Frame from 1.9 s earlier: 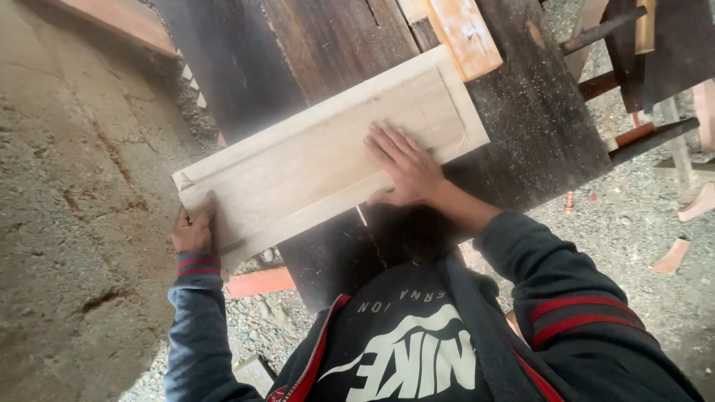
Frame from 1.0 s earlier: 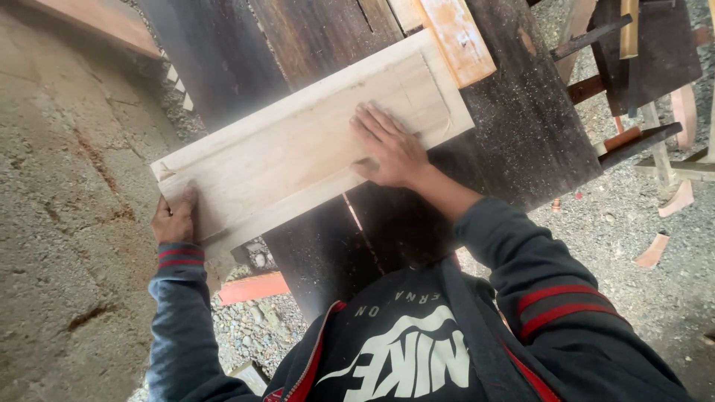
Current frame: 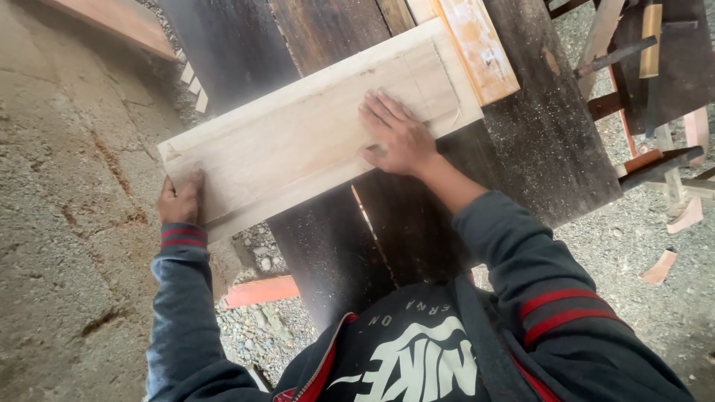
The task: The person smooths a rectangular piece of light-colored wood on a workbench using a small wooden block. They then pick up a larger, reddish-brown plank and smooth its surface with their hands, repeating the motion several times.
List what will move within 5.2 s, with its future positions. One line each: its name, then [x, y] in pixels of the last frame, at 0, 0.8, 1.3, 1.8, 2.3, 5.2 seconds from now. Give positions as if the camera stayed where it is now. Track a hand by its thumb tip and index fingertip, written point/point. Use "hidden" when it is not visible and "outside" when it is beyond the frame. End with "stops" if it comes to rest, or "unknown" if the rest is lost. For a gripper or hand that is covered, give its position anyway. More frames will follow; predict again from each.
light wooden raised panel: [321, 131] [312, 109] [310, 101] [299, 89] [296, 74] hidden
left hand: [207, 166]/[188, 162] [192, 143]/[181, 145] [191, 134]/[177, 134] [185, 125]/[168, 125] [175, 108]/[162, 112] unknown
right hand: [359, 152]/[360, 111] [345, 129]/[348, 86] [342, 119]/[345, 75] [334, 105]/[335, 60] [328, 91]/[331, 44] [555, 228]/[562, 220]

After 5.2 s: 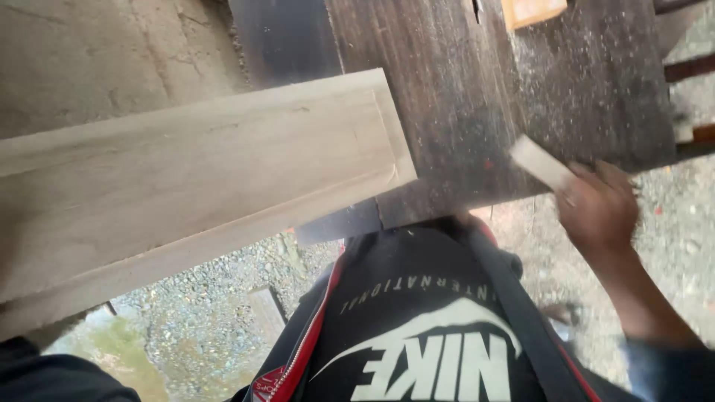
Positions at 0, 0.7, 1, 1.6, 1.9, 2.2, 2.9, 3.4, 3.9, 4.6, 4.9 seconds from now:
light wooden raised panel: hidden [28, 153] [290, 86] [350, 136] [356, 117] [364, 92] [365, 66] [362, 51] [362, 28] [361, 10] [361, 1]
right hand: [554, 175]/[566, 166] [220, 174]/[188, 157] [308, 93]/[346, 76] [408, 192]/[416, 168] [392, 151]/[402, 76] [395, 126]/[408, 47] [388, 103]/[400, 18] [384, 88]/[395, 2] [379, 66]/outside [376, 45]/outside [375, 39]/outside

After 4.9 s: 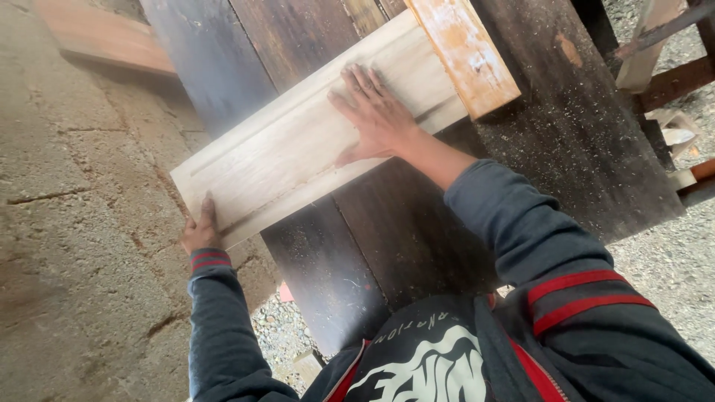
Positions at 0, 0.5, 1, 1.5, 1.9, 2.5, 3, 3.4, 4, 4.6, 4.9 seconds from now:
light wooden raised panel: [320, 132] [315, 124] [304, 108] [300, 94] [290, 83] [256, 53] [174, 86] [221, 243] [264, 286] [312, 270] [304, 272]
left hand: [210, 198]/[210, 205] [204, 188]/[201, 194] [194, 177]/[195, 185] [187, 163]/[189, 174] [180, 153]/[184, 168] [159, 119]/[164, 132] [151, 190]/[155, 218] [157, 322]/[175, 344] [179, 368]/[168, 363] [222, 298]/[222, 289] [217, 299]/[220, 291]
right hand: [338, 170]/[330, 93] [331, 159]/[323, 82] [321, 144]/[313, 67] [313, 127]/[303, 51] [304, 114]/[295, 39] [271, 67]/outside [224, 99]/[220, 86] [221, 245]/[196, 203] [283, 294]/[260, 306] [335, 326]/[342, 301] [451, 248]/[462, 261]

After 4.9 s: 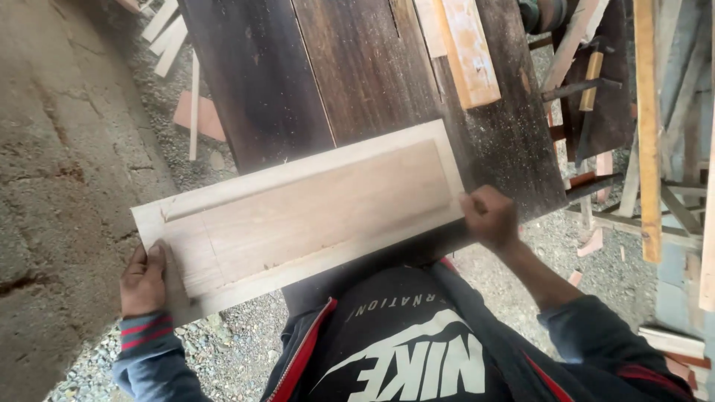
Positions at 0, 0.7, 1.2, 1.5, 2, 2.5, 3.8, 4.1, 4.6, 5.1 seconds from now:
light wooden raised panel: [304, 218] [321, 198] [287, 220] [289, 219] [289, 222] [290, 221] [337, 190] [352, 165] [353, 157] [360, 145]
left hand: [156, 247]/[158, 240] [188, 222]/[191, 224] [147, 246]/[146, 237] [149, 246]/[145, 238] [151, 246]/[146, 237] [150, 246]/[146, 238] [173, 230]/[174, 261] [197, 197]/[184, 218] [192, 188]/[189, 222] [202, 168]/[192, 189]
right hand: [461, 203]/[468, 214] [353, 251]/[344, 183] [454, 164]/[450, 154] [486, 106]/[474, 88] [461, 82]/[447, 65] [477, 81]/[476, 88] [472, 213]/[482, 192] [392, 190]/[398, 127] [400, 186]/[397, 123] [401, 176]/[394, 117]

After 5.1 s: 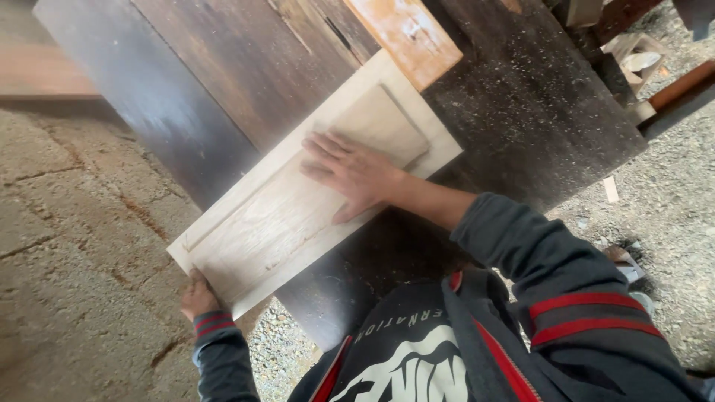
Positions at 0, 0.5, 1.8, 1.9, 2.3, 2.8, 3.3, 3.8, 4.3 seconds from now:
light wooden raised panel: [315, 184] [311, 181] [300, 165] [300, 164] [281, 174] [271, 190] [268, 178] [270, 161] [275, 140]
left hand: [197, 265]/[206, 275] [195, 263]/[207, 270] [189, 254]/[200, 264] [188, 252]/[200, 262] [203, 267]/[192, 247] [201, 244]/[184, 232] [178, 237]/[195, 261] [173, 233]/[188, 259] [165, 224]/[187, 248]
right hand: [340, 226]/[305, 170] [332, 220]/[296, 167] [322, 204]/[285, 151] [320, 204]/[283, 151] [302, 210]/[283, 149] [301, 207]/[281, 148] [295, 197]/[275, 137] [294, 191]/[273, 133] [297, 181]/[273, 121]

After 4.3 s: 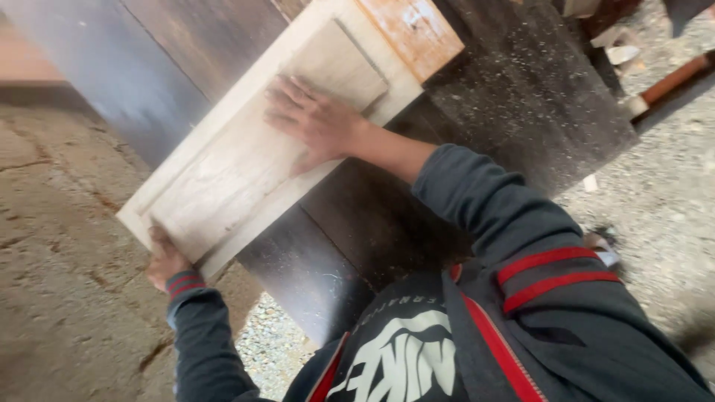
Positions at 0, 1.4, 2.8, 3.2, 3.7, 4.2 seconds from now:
light wooden raised panel: [268, 136] [257, 111] [216, 70] [184, 39] [92, 88] [201, 225]
left hand: [152, 226]/[176, 249] [133, 199]/[160, 227] [98, 163]/[115, 199] [72, 141]/[99, 170] [89, 211]/[98, 228] [147, 332]/[158, 336]
right hand: [293, 180]/[266, 116] [267, 149]/[239, 84] [230, 106]/[199, 38] [194, 75]/[168, 7] [121, 109]/[115, 98] [232, 361]/[232, 358]

